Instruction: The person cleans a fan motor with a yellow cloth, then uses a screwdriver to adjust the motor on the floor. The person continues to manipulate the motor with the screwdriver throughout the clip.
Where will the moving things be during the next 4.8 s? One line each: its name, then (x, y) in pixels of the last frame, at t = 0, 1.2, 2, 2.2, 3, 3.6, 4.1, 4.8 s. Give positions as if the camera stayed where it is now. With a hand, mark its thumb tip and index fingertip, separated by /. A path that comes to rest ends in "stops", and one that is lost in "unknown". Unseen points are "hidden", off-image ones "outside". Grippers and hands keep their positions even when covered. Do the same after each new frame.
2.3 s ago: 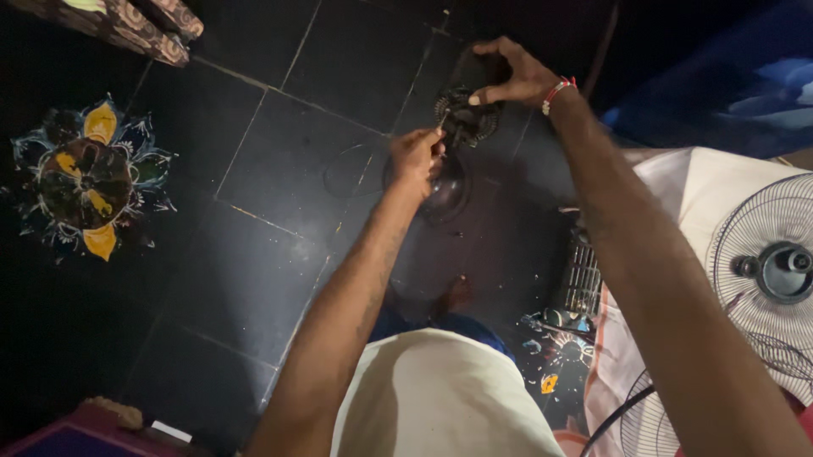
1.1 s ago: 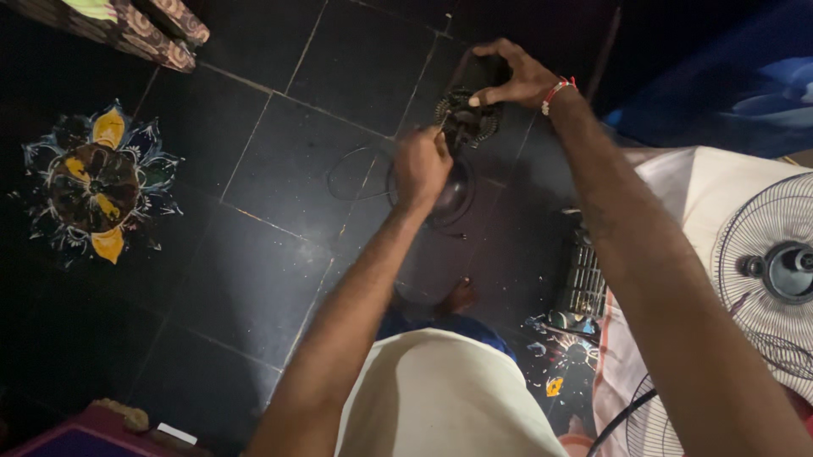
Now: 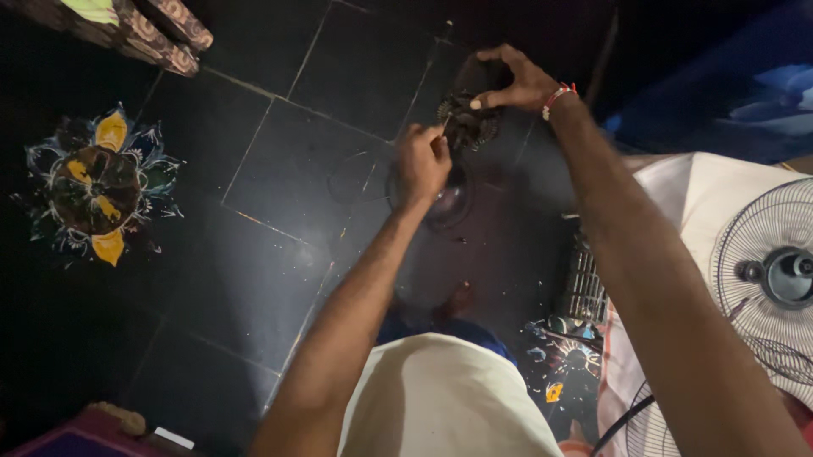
yellow-handled screwdriver: (443, 127) (469, 148) (471, 144) (469, 144) (471, 144) (470, 145) (470, 144) (467, 138)
left hand: (441, 138)/(440, 129) (464, 164)/(466, 155) (470, 155)/(471, 149) (470, 154)/(470, 147) (470, 154)/(470, 147) (458, 153)/(469, 152) (470, 147)/(474, 154) (470, 146)/(467, 140)

